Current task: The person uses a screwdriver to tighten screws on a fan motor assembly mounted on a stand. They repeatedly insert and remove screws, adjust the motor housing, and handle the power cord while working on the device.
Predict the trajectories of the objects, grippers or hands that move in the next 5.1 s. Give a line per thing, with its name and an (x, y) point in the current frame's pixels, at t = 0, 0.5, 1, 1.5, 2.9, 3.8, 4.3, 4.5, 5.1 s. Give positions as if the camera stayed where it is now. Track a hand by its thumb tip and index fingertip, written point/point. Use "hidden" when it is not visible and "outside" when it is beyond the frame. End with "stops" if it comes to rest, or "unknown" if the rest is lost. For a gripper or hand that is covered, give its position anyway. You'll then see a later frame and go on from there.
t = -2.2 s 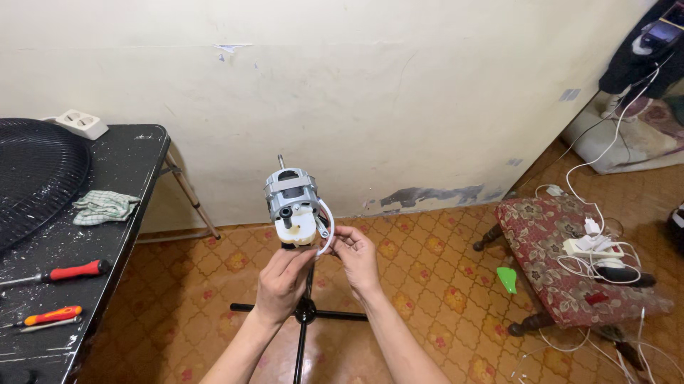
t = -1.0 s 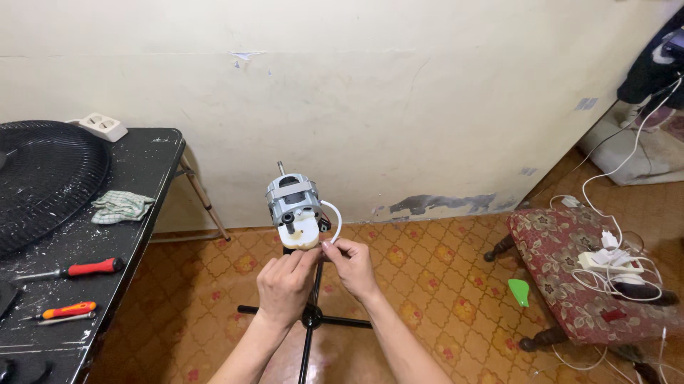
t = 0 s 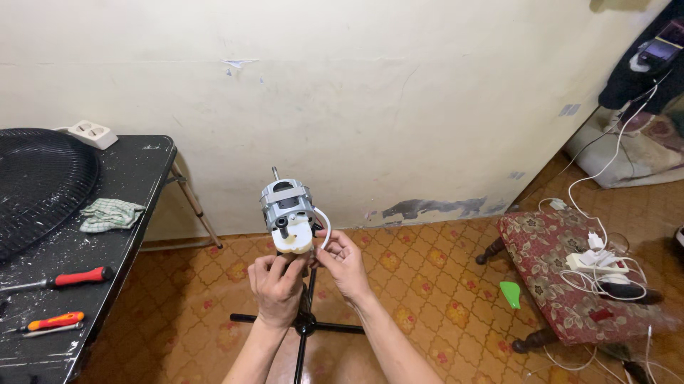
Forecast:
left hand: (299, 269)/(305, 254) (298, 264)/(298, 254) (300, 255)/(299, 243) (302, 252)/(303, 244) (296, 256)/(298, 249) (311, 271)/(305, 253) (302, 264)/(303, 247) (302, 266)/(302, 250) (307, 267)/(304, 254)
right hand: (319, 250)/(318, 237) (314, 249)/(312, 241) (312, 250)/(310, 244) (320, 244)/(320, 245) (314, 254)/(307, 243) (325, 245)/(314, 244) (321, 250)/(313, 246) stops

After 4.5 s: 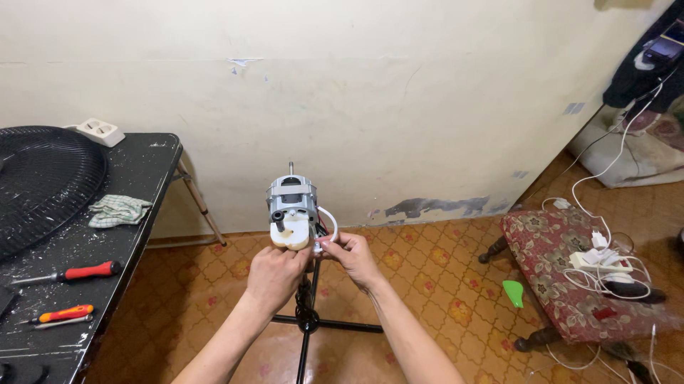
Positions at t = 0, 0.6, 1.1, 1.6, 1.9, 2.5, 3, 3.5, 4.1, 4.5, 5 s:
left hand: (307, 259)/(307, 243) (312, 259)/(309, 247) (314, 258)/(310, 246) (325, 262)/(312, 253) (314, 256)/(311, 252) (300, 262)/(300, 257) (298, 257)/(303, 253) (297, 254)/(301, 249) (300, 253)/(302, 247) (295, 251)/(300, 247) (305, 253)/(307, 248)

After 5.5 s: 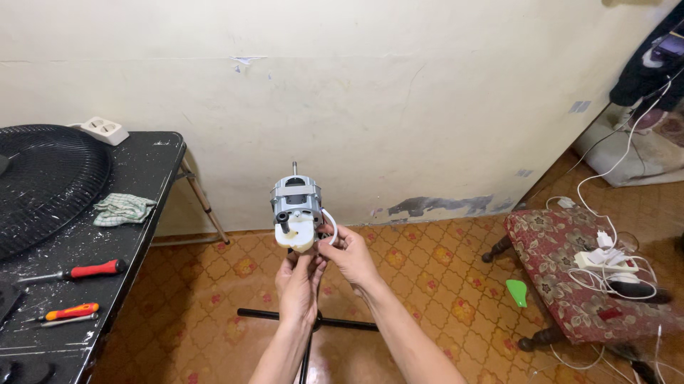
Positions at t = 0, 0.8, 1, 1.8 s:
left hand: (308, 250)/(306, 249) (302, 249)/(290, 239) (303, 246)/(301, 235) (303, 252)/(306, 235)

